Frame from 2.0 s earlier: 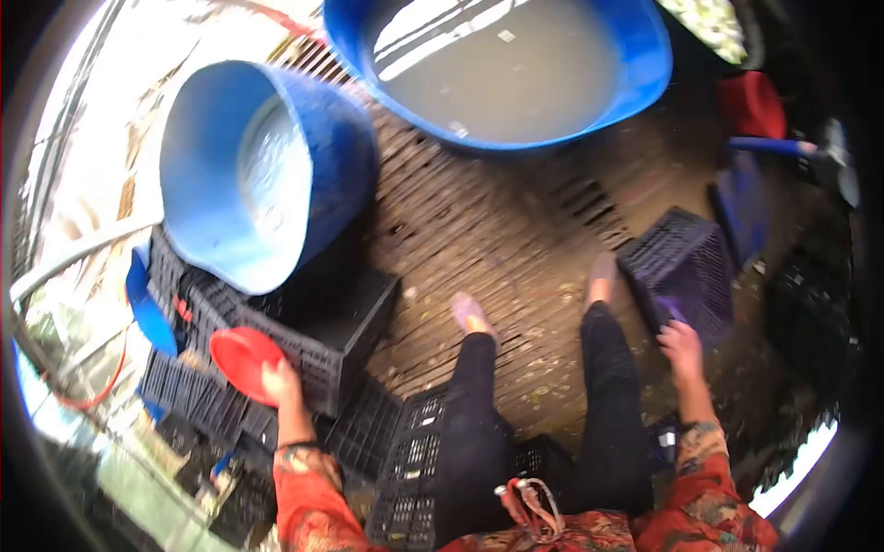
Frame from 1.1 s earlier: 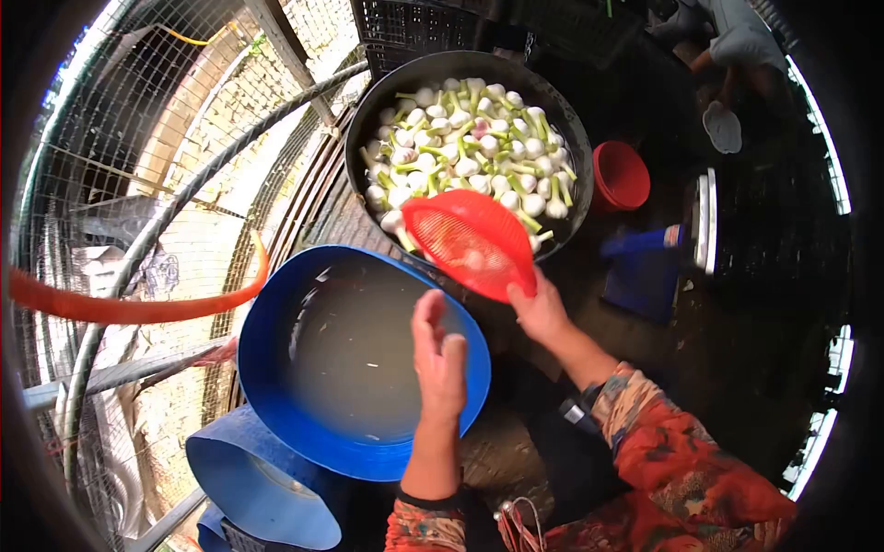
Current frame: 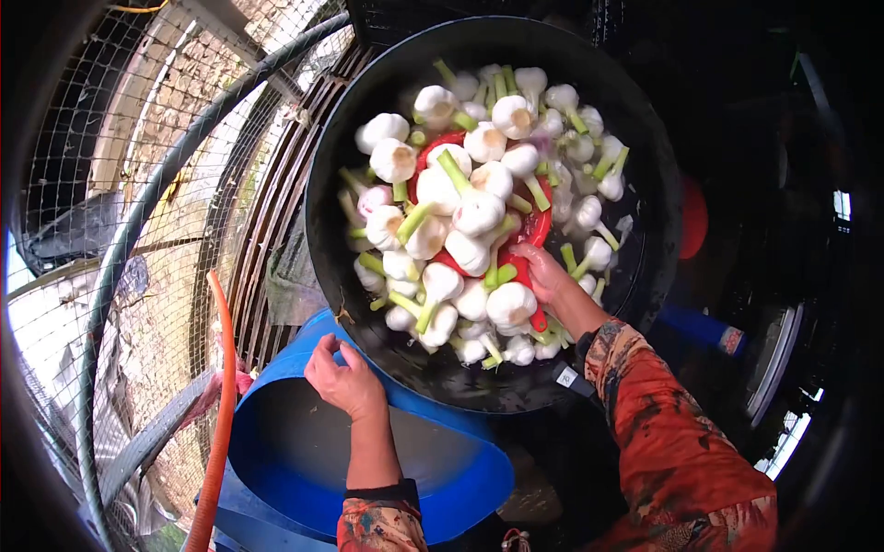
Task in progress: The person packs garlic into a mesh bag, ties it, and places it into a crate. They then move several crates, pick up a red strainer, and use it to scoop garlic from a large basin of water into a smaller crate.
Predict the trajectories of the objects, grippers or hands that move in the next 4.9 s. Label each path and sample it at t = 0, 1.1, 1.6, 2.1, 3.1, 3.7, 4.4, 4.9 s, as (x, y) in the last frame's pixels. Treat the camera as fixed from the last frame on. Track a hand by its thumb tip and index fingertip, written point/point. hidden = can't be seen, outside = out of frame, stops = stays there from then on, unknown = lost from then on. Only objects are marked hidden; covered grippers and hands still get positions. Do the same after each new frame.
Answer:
red plastic strainer: (481, 210) (588, 438) (597, 450) (539, 227) (378, 179) (493, 311) (597, 446) (584, 413)
scoopful of garlic bulbs: (463, 204) (587, 438) (562, 419) (562, 419) (562, 419) (562, 419) (562, 419) hidden
scoopful of garlic bulbs: hidden hidden hidden hidden (366, 178) (481, 319) (583, 438) hidden
left hand: (342, 346)/(331, 339) (256, 241)/(241, 252) (310, 305)/(270, 310) (283, 308)/(277, 311) (283, 310)/(278, 308) (298, 294)/(296, 292) (262, 279)/(251, 273) (290, 302)/(284, 301)
right hand: (516, 241)/(500, 241) (573, 468)/(567, 462) (578, 471)/(588, 474) (556, 272)/(582, 256) (410, 208)/(408, 210) (508, 370)/(500, 354) (581, 459)/(599, 464) (582, 452)/(586, 441)

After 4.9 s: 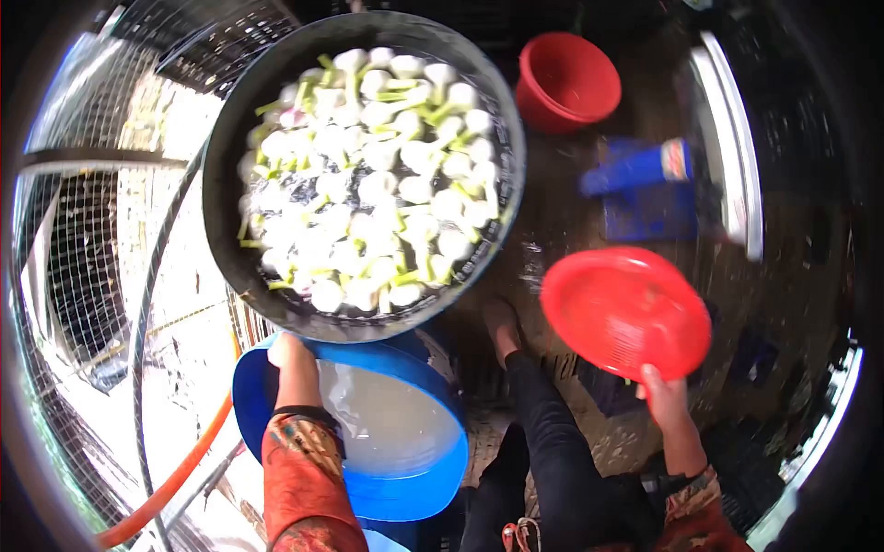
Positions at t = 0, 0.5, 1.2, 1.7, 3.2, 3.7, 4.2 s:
red plastic strainer: (626, 313) (407, 95) (299, 176) (353, 186) (697, 444) (677, 437) (723, 408)
scoopful of garlic bulbs: hidden hidden (306, 187) (367, 178) (696, 433) (680, 422) (705, 372)
left hand: (283, 329)/(281, 331) (273, 329)/(268, 331) (274, 330)/(270, 331) (279, 332)/(276, 331) (634, 445)/(633, 442) (701, 425)/(700, 426) (601, 456)/(606, 451)
right hand: (647, 367)/(648, 350) (429, 115)/(448, 90) (326, 189)/(325, 192) (396, 216)/(389, 215) (685, 485)/(682, 477) (672, 471)/(667, 464) (701, 434)/(725, 433)

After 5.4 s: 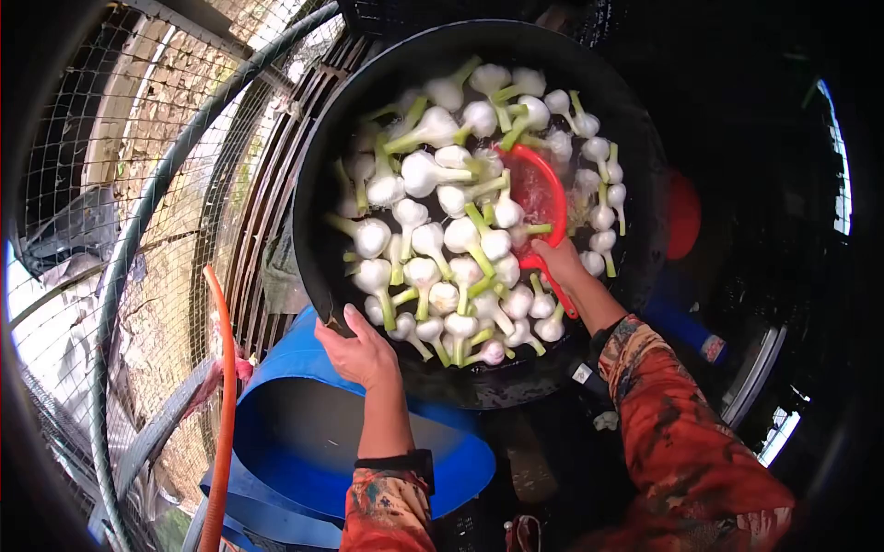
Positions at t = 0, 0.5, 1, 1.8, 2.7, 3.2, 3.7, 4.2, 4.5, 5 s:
red plastic strainer: (529, 204) (422, 217) (509, 254) (640, 458) (646, 449) (624, 164) (462, 159) (430, 203) (544, 271) (650, 451)
scoopful of garlic bulbs: hidden (390, 214) (503, 259) (641, 456) hidden hidden hidden hidden hidden hidden
scoopful of garlic bulbs: hidden hidden hidden hidden hidden hidden (415, 166) (429, 207) (544, 273) (651, 449)
left hand: (348, 308)/(322, 319) (351, 313)/(323, 316) (355, 308)/(320, 320) (487, 467)/(474, 453) (463, 502)/(453, 492) (336, 272)/(297, 271) (342, 266)/(305, 266) (328, 267)/(305, 275) (329, 281)/(329, 277) (399, 524)/(388, 518)
right hand: (534, 243)/(534, 234) (444, 232)/(436, 231) (552, 304)/(537, 296) (630, 481)/(626, 474) (643, 480)/(642, 467) (636, 207)/(663, 195) (461, 173)/(458, 176) (481, 239)/(472, 238) (580, 330)/(566, 323) (639, 479)/(634, 478)

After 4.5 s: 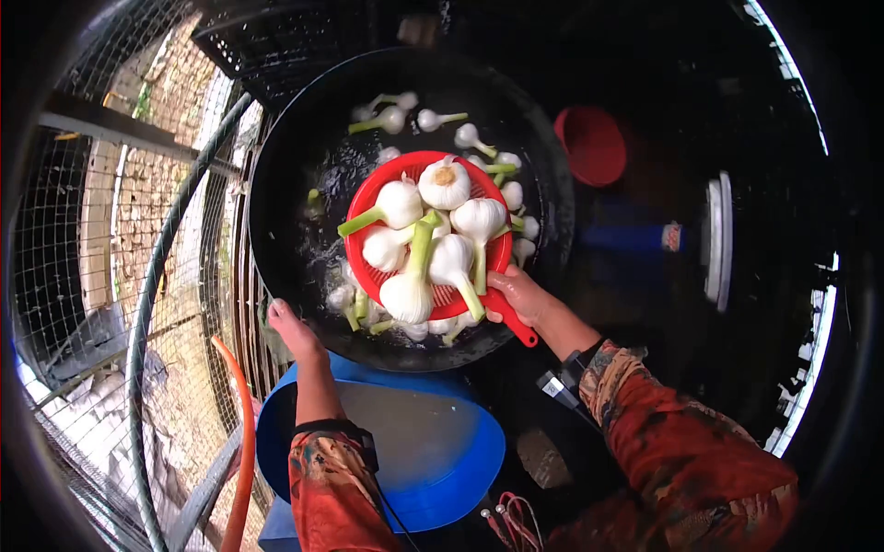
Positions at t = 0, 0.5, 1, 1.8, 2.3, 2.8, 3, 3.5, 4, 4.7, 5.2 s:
red plastic strainer: (428, 236) (651, 379) (662, 399) (573, 224) (431, 176) (348, 250) (355, 237) (457, 210) (651, 301) (679, 278) (527, 134)
scoopful of garlic bulbs: (430, 237) (652, 377) hidden hidden hidden hidden hidden hidden hidden hidden hidden
scoopful of garlic bulbs: hidden hidden hidden hidden hidden (349, 259) (357, 241) (457, 214) (650, 299) hidden hidden
left hand: (279, 298)/(285, 299) (418, 517)/(408, 513) (498, 499)/(484, 493) (409, 423)/(393, 415) (325, 278)/(297, 304) (332, 282)/(299, 308) (320, 275)/(297, 302) (355, 351)/(341, 348) (501, 470)/(489, 467) (558, 420)/(546, 418) (437, 378)/(428, 374)
right hand: (483, 274)/(471, 273) (655, 413)/(649, 414) (655, 408)/(650, 411) (601, 258)/(606, 235) (458, 182)/(460, 173) (384, 244)/(381, 250) (397, 232)/(392, 235) (517, 231)/(502, 233) (667, 328)/(658, 328) (683, 298)/(674, 299) (565, 164)/(556, 163)

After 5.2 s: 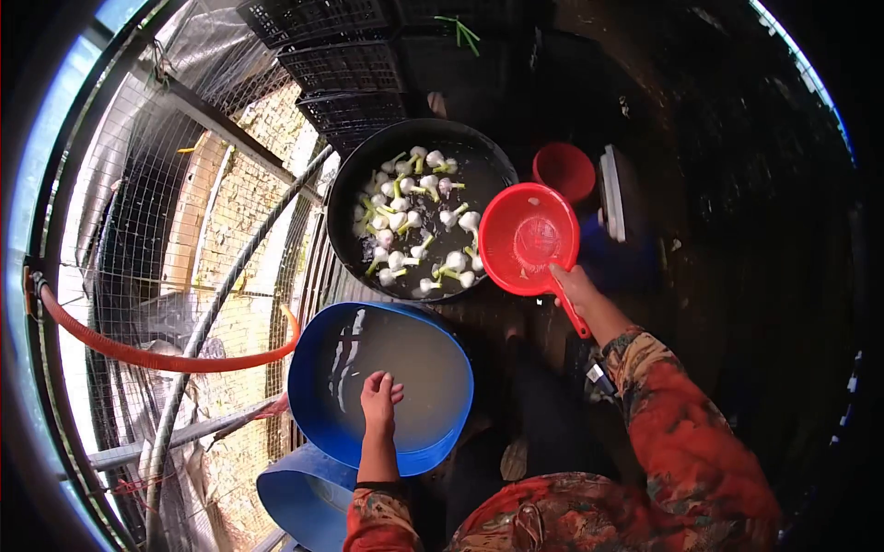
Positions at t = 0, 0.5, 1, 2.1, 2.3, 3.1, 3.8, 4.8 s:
red plastic strainer: (529, 239) (449, 160) (395, 209) (460, 248) (519, 315) (674, 385) (613, 311) (421, 174)
scoopful of garlic bulbs: hidden hidden (382, 221) (451, 248) (516, 314) (671, 384) hidden hidden
left hand: (388, 375)/(386, 373) (350, 247)/(335, 259) (353, 250)/(334, 259) (436, 226)/(441, 197) (516, 276)/(528, 255) (635, 378)/(631, 363) (480, 410)/(471, 409) (361, 250)/(345, 261)
right hand: (549, 268)/(548, 269) (455, 171)/(472, 165) (402, 213)/(401, 217) (486, 267)/(482, 276) (546, 341)/(538, 351) (680, 409)/(674, 407) (638, 336)/(634, 328) (432, 179)/(436, 179)

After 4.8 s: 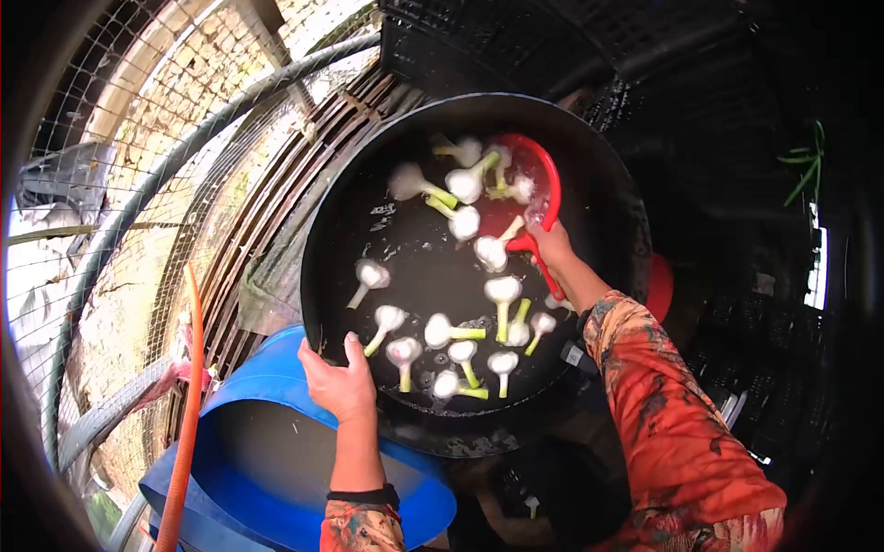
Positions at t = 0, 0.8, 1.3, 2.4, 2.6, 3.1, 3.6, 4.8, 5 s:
red plastic strainer: (518, 190) (453, 220) (609, 492) outside (602, 518) outside outside outside outside
scoopful of garlic bulbs: hidden (448, 206) (612, 487) outside hidden hidden hidden hidden hidden
left hand: (350, 337)/(306, 338) (349, 337)/(308, 341) outside/(462, 547) outside outside outside outside (596, 481)/(590, 471) (596, 488)/(595, 488)
right hand: (534, 220)/(536, 217) (487, 265)/(480, 263) (602, 516)/(591, 510) outside (592, 530)/(596, 526) outside outside outside outside

